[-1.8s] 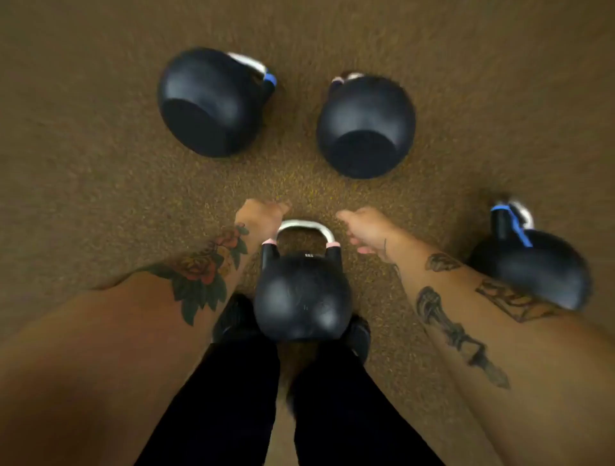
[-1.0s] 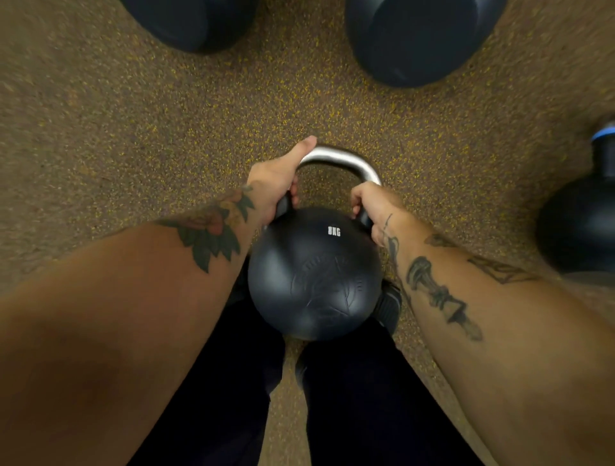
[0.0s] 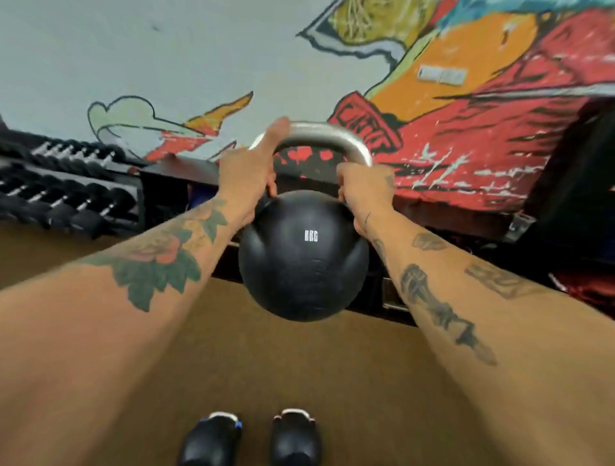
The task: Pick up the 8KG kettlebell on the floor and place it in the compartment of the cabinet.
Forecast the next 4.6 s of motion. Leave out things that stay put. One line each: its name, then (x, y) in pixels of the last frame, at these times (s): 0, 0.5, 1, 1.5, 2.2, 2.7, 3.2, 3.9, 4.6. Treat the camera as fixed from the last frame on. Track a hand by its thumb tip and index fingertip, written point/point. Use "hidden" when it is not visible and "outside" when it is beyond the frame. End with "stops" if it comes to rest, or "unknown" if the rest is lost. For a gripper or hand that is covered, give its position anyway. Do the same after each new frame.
black 8KG kettlebell with pink bands: (305, 238) (329, 158) (362, 145) (328, 146) (289, 172) (285, 232) (289, 233) (290, 227) (290, 217)
left hand: (290, 116)/(275, 171) (317, 12)/(303, 85) (352, 78)/(341, 107) (323, 98)/(316, 122) (287, 141)/(286, 151) (284, 205)/(282, 216) (281, 208)/(285, 217) (285, 211)/(282, 216) (289, 212)/(285, 218)
right hand: (334, 172)/(340, 175) (373, 82)/(379, 91) (377, 109)/(378, 107) (341, 125)/(343, 122) (303, 157)/(304, 156) (297, 216)/(297, 214) (300, 217)/(301, 218) (295, 220)/(305, 223) (293, 213)/(302, 217)

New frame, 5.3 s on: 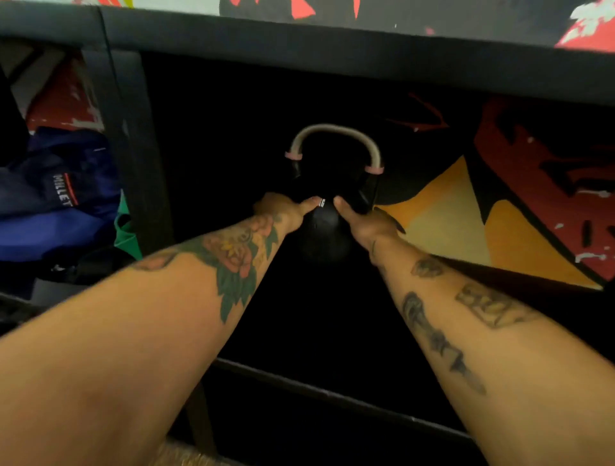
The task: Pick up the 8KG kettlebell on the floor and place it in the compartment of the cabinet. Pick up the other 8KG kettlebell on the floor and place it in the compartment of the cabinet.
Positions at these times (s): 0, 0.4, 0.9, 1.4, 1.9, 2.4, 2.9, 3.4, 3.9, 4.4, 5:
black 8KG kettlebell with pink bands: (328, 209) (341, 214) stops
left hand: (321, 192)/(284, 206) (303, 235)/(270, 238) unknown
right hand: (334, 193)/(357, 213) (312, 236)/(343, 245) unknown

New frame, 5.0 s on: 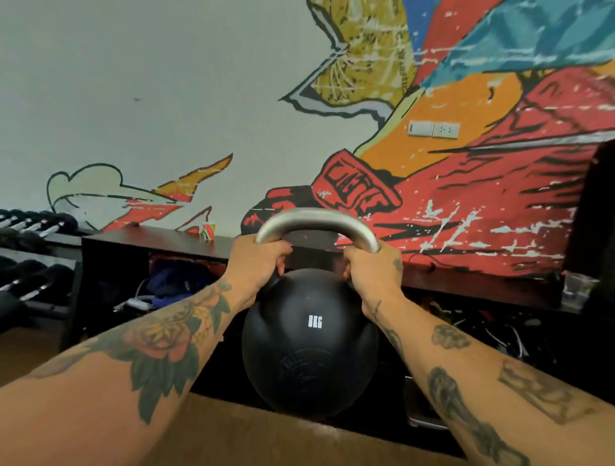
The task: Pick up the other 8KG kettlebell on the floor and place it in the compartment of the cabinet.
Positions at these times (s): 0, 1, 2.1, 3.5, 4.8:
black 8KG kettlebell with pink bands: (310, 325) (313, 159) (272, 315) (268, 306) (262, 306)
left hand: (287, 248)/(285, 265) (291, 137)/(289, 139) (265, 290)/(262, 294) (264, 293)/(257, 305) (264, 296)/(263, 293)
right hand: (344, 251)/(344, 250) (333, 133)/(330, 136) (288, 288)/(289, 285) (277, 290)/(283, 289) (270, 301)/(283, 301)

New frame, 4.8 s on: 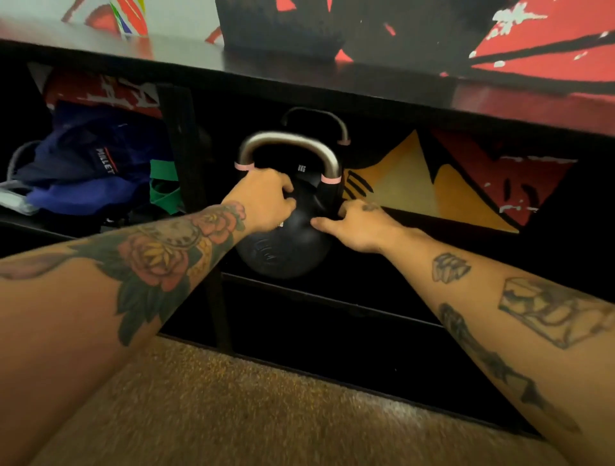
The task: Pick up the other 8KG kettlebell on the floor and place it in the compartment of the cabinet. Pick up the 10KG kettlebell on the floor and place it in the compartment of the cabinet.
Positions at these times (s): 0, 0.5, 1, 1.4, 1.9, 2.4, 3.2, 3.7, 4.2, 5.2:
left hand: (292, 200)/(289, 190) (270, 152)/(247, 165) unknown
right hand: (311, 215)/(339, 211) (330, 122)/(384, 167) unknown

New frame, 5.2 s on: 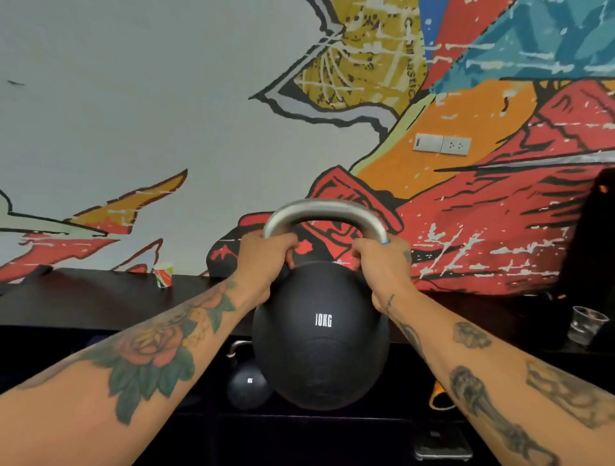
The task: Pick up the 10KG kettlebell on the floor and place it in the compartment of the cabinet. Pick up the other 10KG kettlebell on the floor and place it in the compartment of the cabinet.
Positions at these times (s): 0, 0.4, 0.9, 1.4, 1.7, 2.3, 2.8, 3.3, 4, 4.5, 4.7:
black 10KG kettlebell with blue bands: (322, 320) (309, 408) (314, 441) (315, 398) (313, 386) (313, 362) (312, 342) (312, 342) (318, 355) stops
left hand: (295, 244)/(290, 258) (292, 350)/(290, 365) (301, 394)/(301, 408) (303, 366)/(304, 373) (311, 359)/(301, 353) (315, 353)/(299, 350) (314, 335)/(295, 334) (310, 345)/(294, 347) (352, 380)/(342, 381) outside outside
right hand: (355, 250)/(358, 250) (332, 356)/(333, 358) (331, 402)/(331, 401) (330, 368)/(331, 366) (325, 358)/(331, 356) (316, 354)/(328, 351) (315, 336)/(326, 341) (314, 338)/(327, 342) (359, 384)/(367, 387) outside outside

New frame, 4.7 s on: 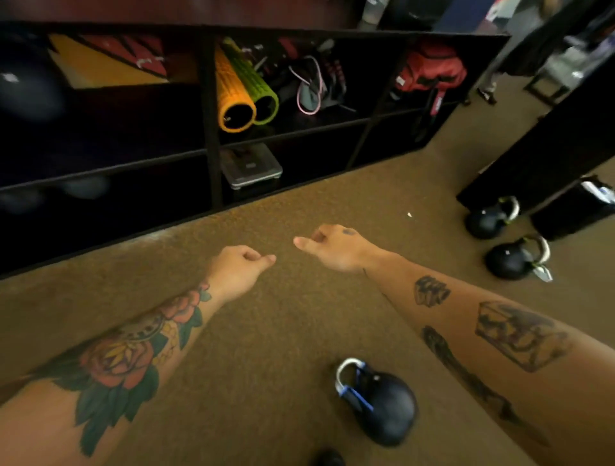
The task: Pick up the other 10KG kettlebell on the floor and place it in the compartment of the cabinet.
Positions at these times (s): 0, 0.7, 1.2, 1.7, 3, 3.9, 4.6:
black 10KG kettlebell with loose blue tape: (381, 404) (381, 404) (384, 406) (378, 411) hidden hidden outside
left hand: (276, 257)/(266, 266) (358, 357)/(350, 372) (345, 376)/(347, 384) (351, 373)/(350, 379) unknown
right hand: (293, 236)/(314, 238) (376, 341)/(377, 336) (366, 371)/(369, 372) (375, 378)/(374, 377) unknown

